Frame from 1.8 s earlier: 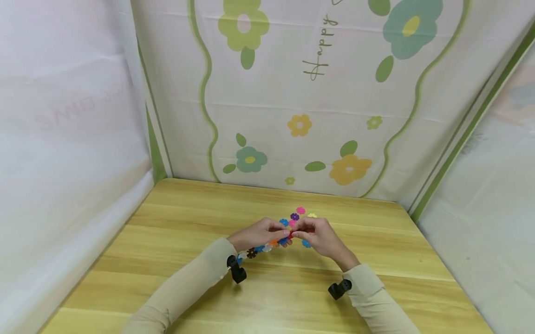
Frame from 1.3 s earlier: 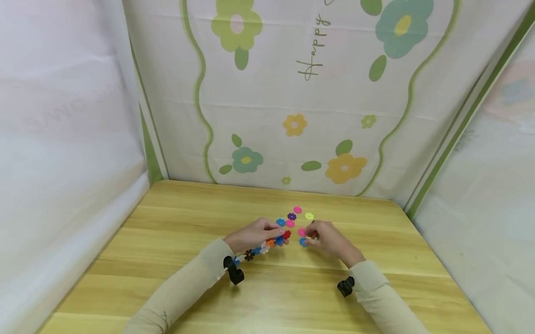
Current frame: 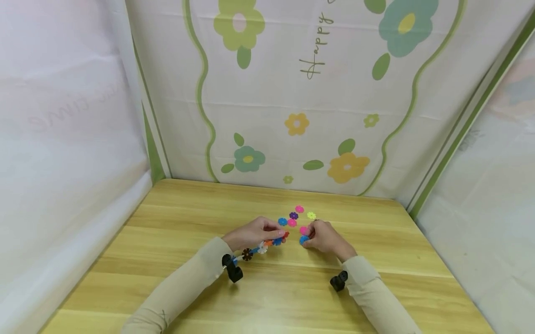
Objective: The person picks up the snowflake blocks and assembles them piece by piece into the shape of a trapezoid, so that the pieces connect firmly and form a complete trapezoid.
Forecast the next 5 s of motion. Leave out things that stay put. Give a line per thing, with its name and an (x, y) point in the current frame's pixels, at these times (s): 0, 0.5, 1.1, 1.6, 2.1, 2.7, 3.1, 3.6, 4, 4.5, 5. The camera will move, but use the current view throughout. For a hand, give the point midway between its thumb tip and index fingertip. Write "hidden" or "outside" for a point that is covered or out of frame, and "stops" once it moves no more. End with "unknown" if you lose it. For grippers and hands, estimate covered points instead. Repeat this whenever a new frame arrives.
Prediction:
multicolored snowflake block chain: (262, 248) (262, 247) (261, 247) (260, 248) (253, 248) (252, 257) (263, 256) (271, 253) (271, 253) (272, 254) (286, 249)
red snowflake block: (286, 236) (285, 233) hidden hidden hidden hidden hidden (295, 255) (295, 255) (297, 256) (308, 255)
blue snowflake block: (303, 239) (295, 229) (291, 231) (289, 232) (282, 232) (283, 249) (294, 251) (303, 256) (303, 256) (304, 256) (315, 256)
blue snowflake block: (283, 222) (283, 222) (283, 222) (283, 222) (283, 222) (281, 221) (284, 223) (297, 223) (287, 230) (270, 233) (272, 231)
left hand: (284, 237) (285, 234) (284, 236) (284, 236) (276, 237) (280, 256) (290, 259) (281, 247) (239, 243) (241, 250) (257, 239)
right hand: (305, 244) (297, 228) (292, 231) (290, 229) (293, 223) (280, 223) (285, 226) (301, 226) (289, 233) (272, 237) (273, 234)

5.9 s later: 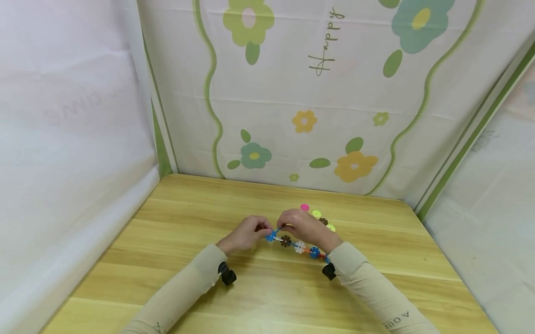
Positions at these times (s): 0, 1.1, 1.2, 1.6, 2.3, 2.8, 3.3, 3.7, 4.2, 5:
pink snowflake block: (297, 221) (297, 221) (297, 221) (297, 221) (297, 221) (296, 223) (287, 222) (277, 227) (274, 227) (272, 228)
left hand: (271, 234) (270, 235) (270, 236) (266, 237) (262, 241) (268, 237) stops
right hand: (279, 231) (275, 232) (276, 233) (290, 221) (301, 226) (301, 227) (290, 223) (279, 227) (276, 227) (274, 229)

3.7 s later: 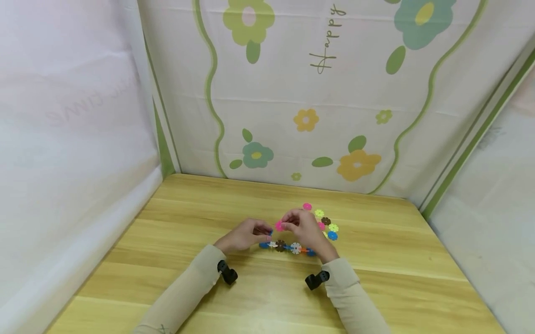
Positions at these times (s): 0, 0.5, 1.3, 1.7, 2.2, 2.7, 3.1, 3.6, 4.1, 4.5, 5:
pink snowflake block: (311, 230) (311, 230) (311, 230) (311, 230) (311, 230) (310, 229) (309, 230) (297, 225) (283, 222) stops
right hand: (281, 226) (278, 227) (276, 229) (280, 227) (312, 223) (310, 232) (310, 233) (298, 226) (283, 225) stops

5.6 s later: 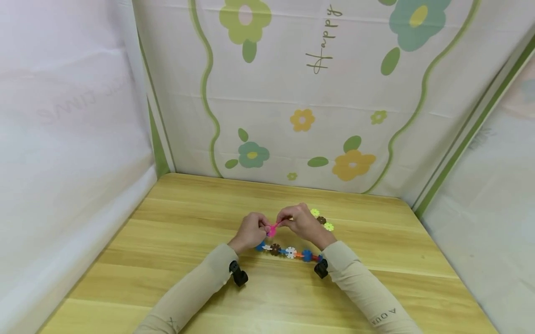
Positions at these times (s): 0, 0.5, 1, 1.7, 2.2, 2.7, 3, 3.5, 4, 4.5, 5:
yellow snowflake block: (317, 235) (317, 235) (317, 235) (317, 235) (317, 235) (309, 228) (300, 223) (286, 221) (280, 221) stops
left hand: (269, 232) (269, 232) (268, 231) (270, 228) (276, 228) (278, 229) (278, 229) (277, 228) (277, 228) (276, 227) (276, 222)
right hand: (277, 226) (282, 227) (310, 223) (317, 236) (319, 235) (312, 229) (302, 224) (288, 222) (282, 221) (281, 218) (319, 223)

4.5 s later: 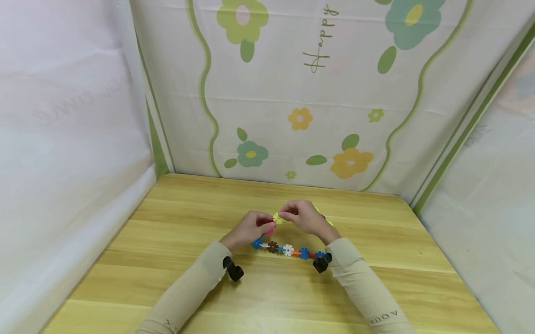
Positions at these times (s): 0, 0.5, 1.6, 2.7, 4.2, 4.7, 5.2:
red snowflake block: (312, 255) (312, 254) (312, 255) (312, 252) (309, 248) (308, 245) (308, 243)
blue snowflake block: (319, 256) (319, 256) (320, 257) (319, 253) (317, 248) (316, 244) (314, 242)
yellow snowflake block: (278, 218) (277, 216) (280, 220) (278, 218) (276, 222) (280, 229) (281, 228)
blue snowflake block: (327, 233) (327, 233) (322, 232) (286, 218) (283, 222) (288, 232) (288, 232)
left hand: (276, 225) (275, 221) (279, 219) (276, 219) (276, 221) (278, 222) (286, 231)
right hand: (280, 217) (318, 221) (324, 233) (288, 222) (317, 224) stops

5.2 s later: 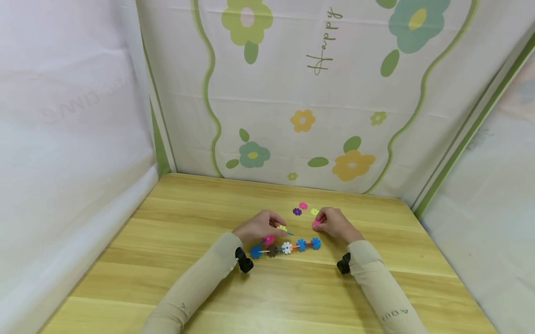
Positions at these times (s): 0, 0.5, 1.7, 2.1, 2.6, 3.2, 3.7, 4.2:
pink snowflake block: (269, 239) (269, 241) (265, 235) (266, 233) (264, 232) (264, 230) (261, 234) (261, 233)
yellow snowflake block: (283, 229) (282, 229) (274, 219) (275, 219) (273, 217) (274, 215) (271, 219) (270, 219)
blue snowflake block: (289, 233) (289, 232) (282, 219) (284, 219) (281, 219) (281, 217) (278, 220) (277, 220)
pink snowflake block: (316, 225) (309, 222) (291, 217) (290, 218) (288, 217) stops
left hand: (287, 232) (290, 239) (281, 221) stops
right hand: (316, 227) (309, 223) (291, 217) (291, 217) (289, 216) (289, 216) (286, 219) (301, 211)

